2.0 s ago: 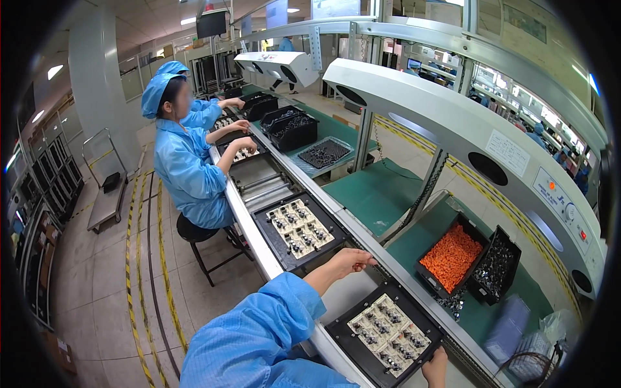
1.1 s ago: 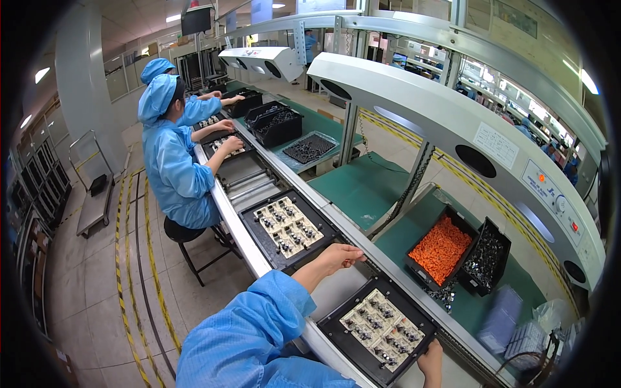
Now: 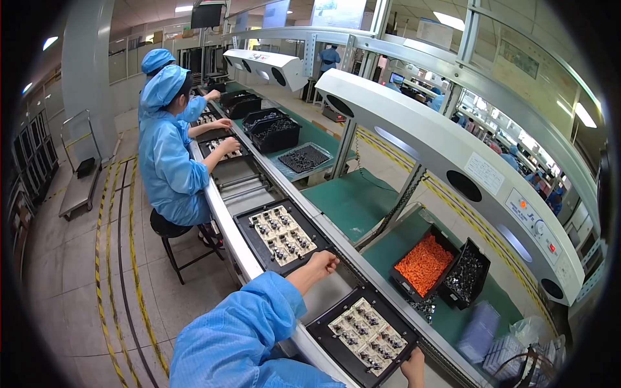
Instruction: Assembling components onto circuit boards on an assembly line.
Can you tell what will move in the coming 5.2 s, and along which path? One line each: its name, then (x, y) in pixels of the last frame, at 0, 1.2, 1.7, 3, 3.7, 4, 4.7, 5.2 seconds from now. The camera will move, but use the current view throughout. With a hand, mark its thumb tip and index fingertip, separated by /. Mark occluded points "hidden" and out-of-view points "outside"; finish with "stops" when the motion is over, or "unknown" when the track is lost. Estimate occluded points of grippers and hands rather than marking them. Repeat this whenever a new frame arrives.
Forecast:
small black and silver component: hidden hidden (400, 347) (373, 347) hidden hidden hidden hidden
left hand: (335, 257)/(336, 258) (322, 240)/(322, 238) (322, 234)/(326, 239) (332, 240)/(332, 241) (349, 327)/(352, 322) (349, 336)/(353, 333) stops
right hand: (400, 355)/(403, 348) (389, 345)/(391, 339) (402, 349)/(403, 343) (377, 356)/(379, 348) (396, 348)/(401, 340) (406, 344)/(410, 337) stops

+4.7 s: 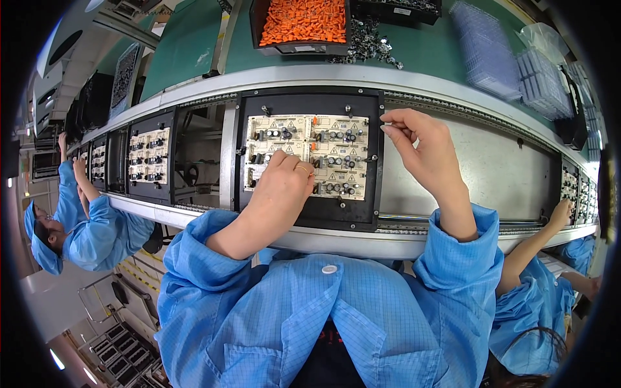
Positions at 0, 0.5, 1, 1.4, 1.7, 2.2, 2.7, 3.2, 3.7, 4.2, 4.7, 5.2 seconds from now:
small orange component: (314, 173) (314, 172) (314, 171) (390, 172) stops
small black and silver component: hidden hidden hidden (387, 60) (389, 58) (400, 47) (418, 67) (435, 89) (451, 114) (448, 112) (418, 118) hidden
left hand: (309, 181)/(310, 173) (307, 182)/(308, 175) (311, 178)/(309, 172) (284, 184)/(298, 165) (238, 107)/(247, 93) (247, 106)/(251, 91) (294, 122)/(295, 98) (310, 108)/(310, 101) (321, 119)/(320, 113) (320, 119)/(318, 113) (332, 44)/(327, 36) (330, 14)/(327, 12)
right hand: (391, 128)/(389, 116) (386, 131)/(383, 120) (399, 115)/(397, 105) (397, 62)/(395, 53) (398, 60)/(400, 56) (399, 49)/(402, 46) (440, 100)/(438, 103) (457, 104)/(457, 110) (459, 106)/(455, 106) (454, 108)/(451, 105) (428, 121)/(421, 114) (389, 117)/(376, 98)

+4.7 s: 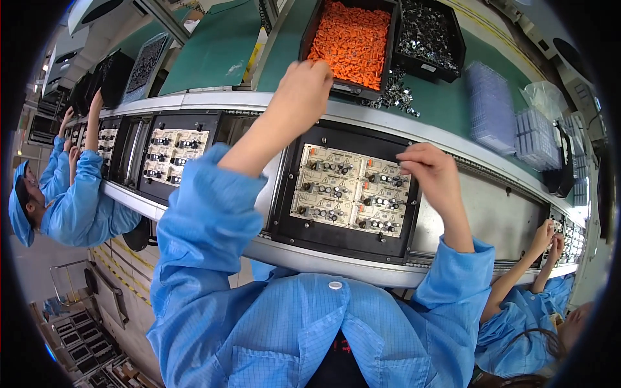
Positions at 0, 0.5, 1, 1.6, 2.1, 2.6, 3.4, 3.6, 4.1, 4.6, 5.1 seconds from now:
small orange component: hidden hidden hidden (325, 141) (313, 171) (309, 173) hidden hidden hidden hidden hidden
small black and silver component: hidden hidden hidden hidden hidden hidden (404, 112) (400, 86) hidden hidden hidden
left hand: (329, 82)/(327, 74) (334, 52)/(332, 50) (338, 44)/(339, 43) (318, 137)/(317, 134) (310, 176)/(310, 169) (308, 178)/(307, 173) (311, 174)/(311, 170) (316, 114)/(315, 111) (340, 58)/(340, 51) (343, 52)/(343, 48) (255, 126)/(251, 139)
right hand: (407, 164)/(401, 157) (371, 157)/(361, 138) (366, 158)/(355, 142) (412, 110)/(410, 99) (412, 108)/(410, 100) (409, 105)/(408, 99) (406, 94)/(404, 85) (400, 90)/(400, 80) (423, 99)/(420, 93) (447, 154)/(445, 152) (439, 171)/(433, 169)

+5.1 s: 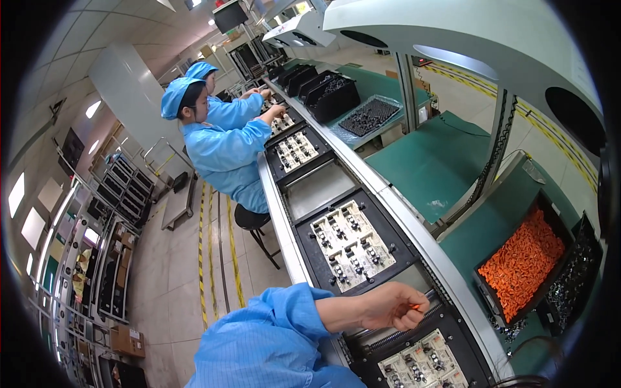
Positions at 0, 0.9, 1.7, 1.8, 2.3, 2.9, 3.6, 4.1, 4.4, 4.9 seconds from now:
small orange component: (415, 307) (431, 307) (428, 313) (428, 318) (440, 326) (439, 337) (431, 352) (418, 372) (410, 383) (410, 382)
small black and silver component: hidden hidden hidden hidden hidden hidden hidden hidden (515, 349) outside
left hand: (427, 301)/(416, 309) (423, 302)/(434, 306) (423, 316)/(432, 312) (423, 319)/(432, 314) (435, 326)/(442, 318) (435, 338)/(442, 330) (427, 354)/(432, 349) (403, 379)/(410, 374) (404, 381)/(411, 380) (404, 382)/(410, 380)
right hand: outside outside outside outside outside outside (515, 365)/(524, 355) (513, 347)/(517, 337) (517, 356)/(520, 348) outside

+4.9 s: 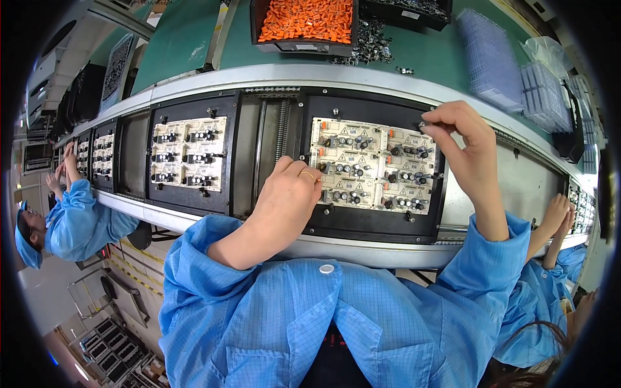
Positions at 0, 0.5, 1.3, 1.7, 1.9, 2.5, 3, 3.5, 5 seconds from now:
black carrier tray with circuit boards: (374, 166) (374, 166) (374, 166) (374, 166) (374, 166) (374, 166) (418, 174) (509, 185) (509, 185)
black carrier tray with circuit boards: (187, 153) (187, 153) (187, 153) (187, 153) (187, 153) (187, 153) (187, 153) (239, 153) (283, 151)
small black and silver component: (423, 126) (412, 159) (383, 175) (368, 175) (365, 175) hidden hidden hidden hidden
left hand: (316, 186)/(319, 178) (316, 186)/(319, 179) (316, 186)/(317, 180) (312, 176)/(314, 169) (285, 167)/(295, 160) (282, 207)/(300, 198) (191, 176)/(200, 158) (171, 192)/(174, 181) (201, 139)/(204, 121)
right hand: (432, 130)/(430, 118) (419, 160)/(415, 152) (398, 179)/(389, 169) (382, 188)/(372, 172) (384, 188)/(372, 173) (357, 247)/(339, 235) (352, 233)/(356, 230) (447, 170)/(448, 165) (403, 106)/(401, 99)

